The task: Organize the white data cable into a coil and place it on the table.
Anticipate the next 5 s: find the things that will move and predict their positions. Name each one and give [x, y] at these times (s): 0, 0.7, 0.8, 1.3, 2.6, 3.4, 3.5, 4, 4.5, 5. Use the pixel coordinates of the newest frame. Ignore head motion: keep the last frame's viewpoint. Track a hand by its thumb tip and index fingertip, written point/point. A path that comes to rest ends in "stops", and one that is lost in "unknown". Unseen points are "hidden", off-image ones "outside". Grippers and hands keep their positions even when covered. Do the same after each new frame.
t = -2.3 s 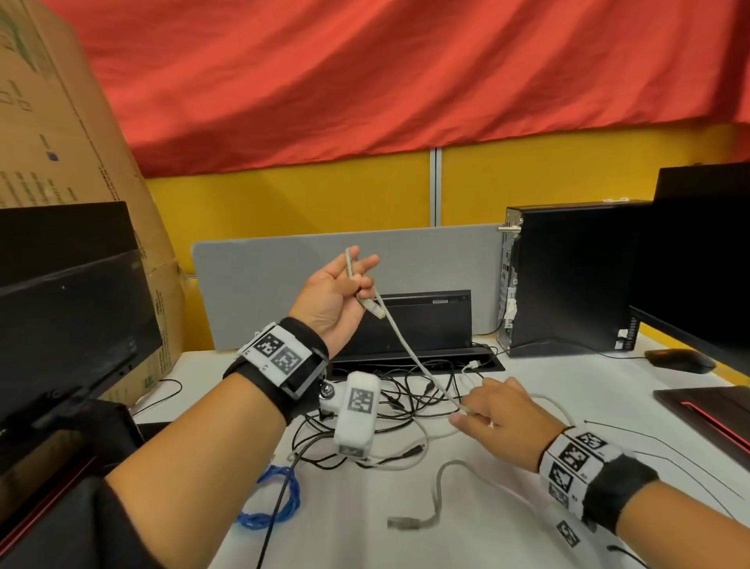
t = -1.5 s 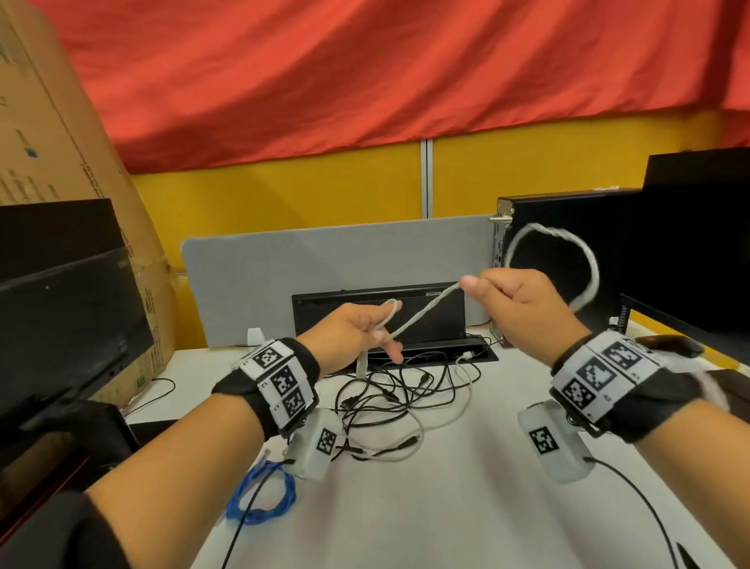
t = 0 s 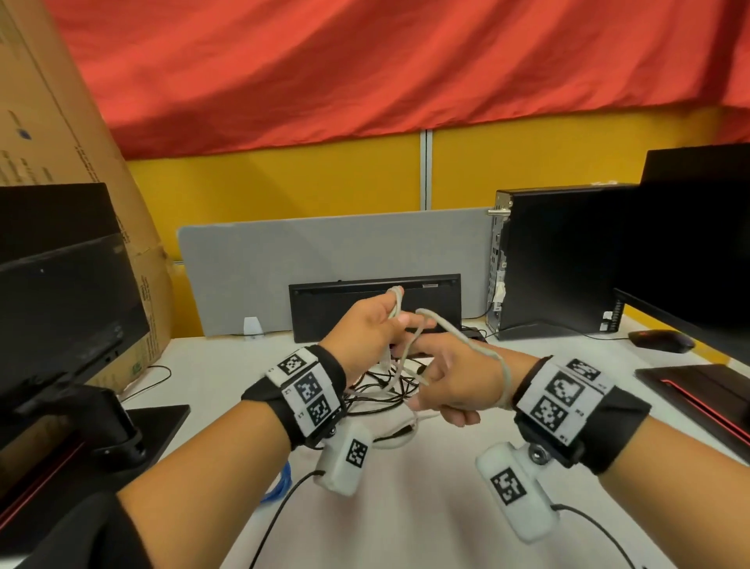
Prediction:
thick gray-white data cable: [429, 319] [496, 358] [466, 332] [437, 325] [369, 347] [391, 344] [391, 348] [406, 356] [410, 358] [414, 352]
left hand: [407, 313]/[412, 292] [414, 386]/[427, 369] [415, 389]/[427, 376] [398, 409]/[402, 422] [327, 270]/[327, 264] [376, 307]/[386, 364] [381, 306]/[392, 367] [382, 310]/[397, 354] [396, 328]/[415, 364] [394, 321]/[397, 347]
right hand: [408, 400]/[389, 363] [480, 249]/[476, 263] [497, 235]/[492, 245] [500, 252]/[499, 268] [430, 380]/[424, 401] [449, 286]/[403, 309] [452, 280]/[402, 298] [414, 340]/[399, 323] [428, 325]/[425, 327] [428, 304]/[419, 294]

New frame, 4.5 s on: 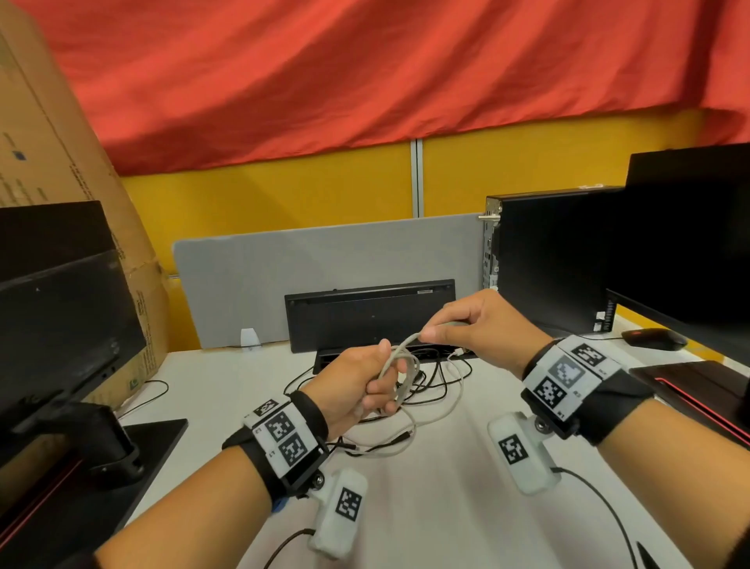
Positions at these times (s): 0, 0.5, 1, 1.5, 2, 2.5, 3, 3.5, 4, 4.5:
thick gray-white data cable: [403, 365] [407, 359] [411, 346] [401, 360] [401, 339] [401, 348] [370, 336] [390, 333] [396, 327] [399, 330]
left hand: [388, 336]/[409, 370] [387, 329]/[390, 354] [401, 324]/[408, 358] [392, 320]/[396, 348] [386, 297]/[392, 333] [379, 296]/[383, 330] [355, 300]/[353, 330] [357, 299]/[374, 323] [363, 294]/[384, 320] [371, 299]/[391, 329]
right hand: [420, 331]/[417, 334] [420, 311]/[411, 301] [422, 337]/[406, 346] [384, 355]/[408, 339] [402, 331]/[402, 346] [420, 322]/[409, 340] [414, 345]/[410, 368] [425, 328]/[414, 331] [411, 335]/[394, 334] [410, 329]/[400, 308]

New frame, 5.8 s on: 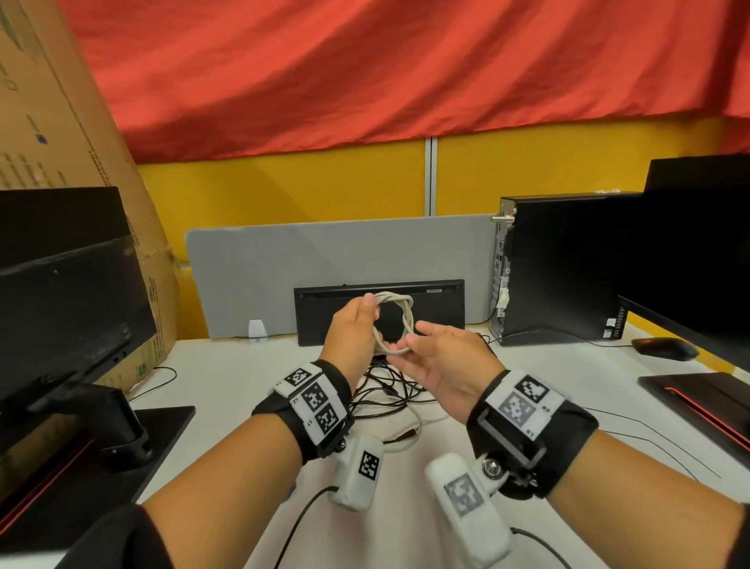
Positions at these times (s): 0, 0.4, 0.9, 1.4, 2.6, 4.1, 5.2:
thick gray-white data cable: [395, 321] [398, 324] [379, 323] [402, 307] [412, 323] [400, 356] [407, 398]
left hand: [368, 293]/[382, 318] [371, 294]/[383, 317] [345, 298]/[363, 317] [370, 292]/[389, 308] [388, 305]/[410, 319] [391, 307]/[402, 370] [405, 325]/[405, 380]
right hand: [407, 341]/[413, 325] [431, 337]/[422, 317] [418, 362]/[410, 366] [414, 340]/[413, 329] [406, 337]/[407, 314] [404, 354]/[403, 343] [401, 356]/[398, 353]

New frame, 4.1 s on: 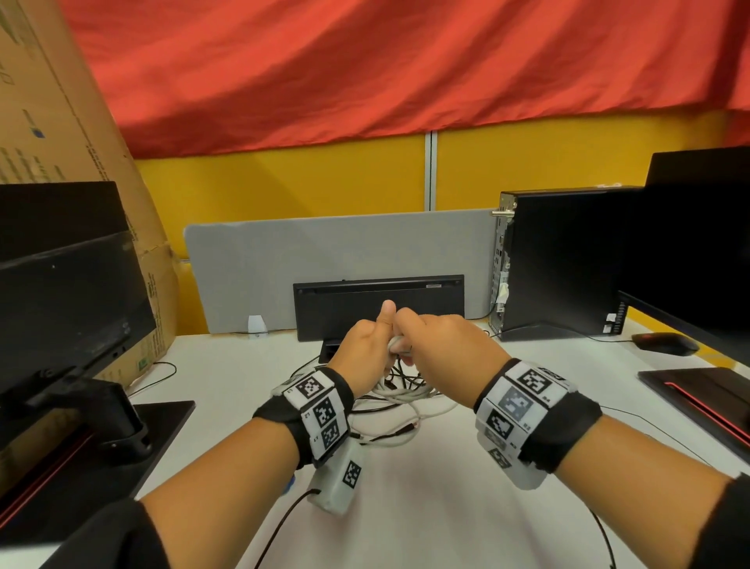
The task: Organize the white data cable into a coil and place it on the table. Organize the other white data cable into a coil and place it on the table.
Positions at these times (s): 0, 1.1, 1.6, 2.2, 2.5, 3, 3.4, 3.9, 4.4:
thick gray-white data cable: [397, 350] [405, 391] [413, 367] [401, 354] [389, 364] [340, 376] [291, 393] [271, 450] [265, 467]
thin white data cable: [418, 417] [418, 417] [418, 417] [418, 417] [418, 417] [418, 417] [418, 417] [418, 417] [328, 419]
left hand: [388, 300]/[400, 363] [403, 318]/[403, 374] [413, 338]/[416, 364] [392, 308]/[399, 345] [392, 314]/[386, 346] [366, 307]/[345, 353] [331, 324]/[315, 364] [281, 418]/[284, 422] [266, 440]/[272, 436]
right hand: [401, 348]/[400, 337] [399, 350]/[395, 346] [412, 327]/[406, 326] [414, 346]/[396, 306] [395, 347]/[382, 335] [364, 359]/[359, 366] [327, 373]/[324, 373] [300, 406]/[304, 422] [329, 418]/[329, 419]

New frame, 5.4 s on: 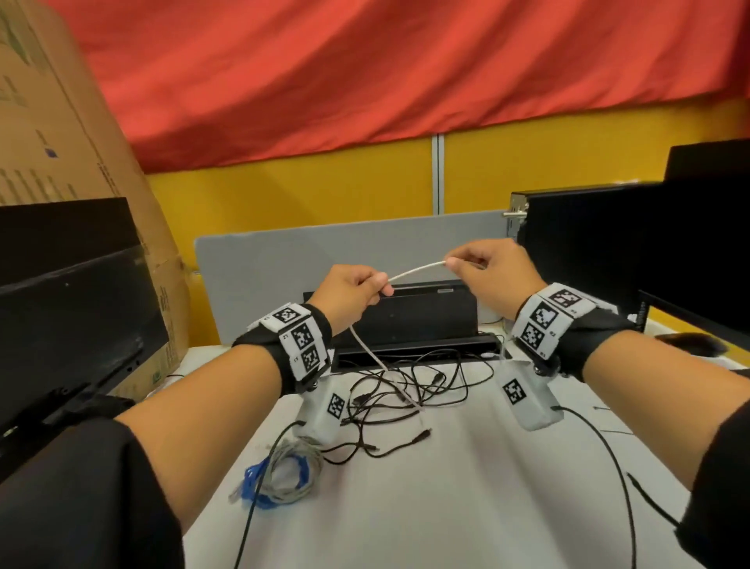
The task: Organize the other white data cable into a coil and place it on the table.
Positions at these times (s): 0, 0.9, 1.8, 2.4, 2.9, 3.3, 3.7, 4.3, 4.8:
thin white data cable: [417, 269] [499, 347] [468, 294] [428, 361] [440, 331] [433, 334] [406, 336] [424, 335] [413, 324]
left hand: [382, 273]/[390, 295] [439, 268]/[436, 286] [384, 309]/[392, 326] [392, 304]/[386, 269] [432, 353]/[467, 331] [425, 311]/[452, 314] [397, 296]/[410, 286] [426, 326]/[452, 326] [402, 290]/[428, 293]
right hand: [447, 258]/[443, 264] [445, 290]/[436, 274] [530, 279]/[523, 288] [447, 384]/[458, 412] [465, 291]/[462, 319] [452, 302]/[448, 327] [420, 365]/[426, 400] [446, 297]/[445, 313] [432, 368]/[425, 384]

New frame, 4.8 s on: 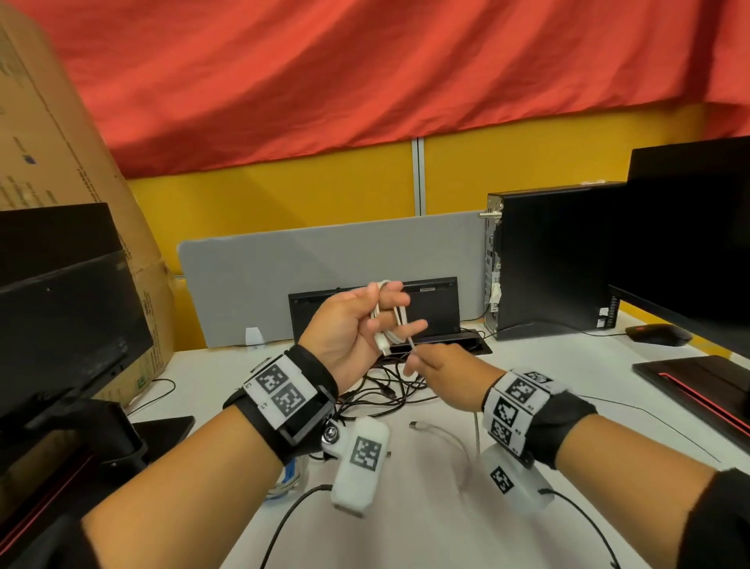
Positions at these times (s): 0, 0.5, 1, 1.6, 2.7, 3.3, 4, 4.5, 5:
thin white data cable: [391, 318] [384, 324] [423, 330] [425, 350] [402, 362] [385, 358] [404, 351] [403, 351] [411, 347]
left hand: [380, 285]/[405, 288] [386, 319]/[395, 328] [418, 331]/[438, 352] [410, 320]/[440, 328] [382, 325]/[382, 346] [366, 313]/[373, 343] [375, 319]/[388, 338] [373, 316]/[388, 339] [383, 309]/[396, 335]
right hand: [412, 360]/[405, 376] [401, 336]/[419, 357] [440, 302]/[433, 310] [432, 326]/[415, 330] [402, 336]/[408, 355] [424, 332]/[419, 345] [417, 346]/[407, 350] [410, 340]/[402, 349] [420, 338]/[405, 324]

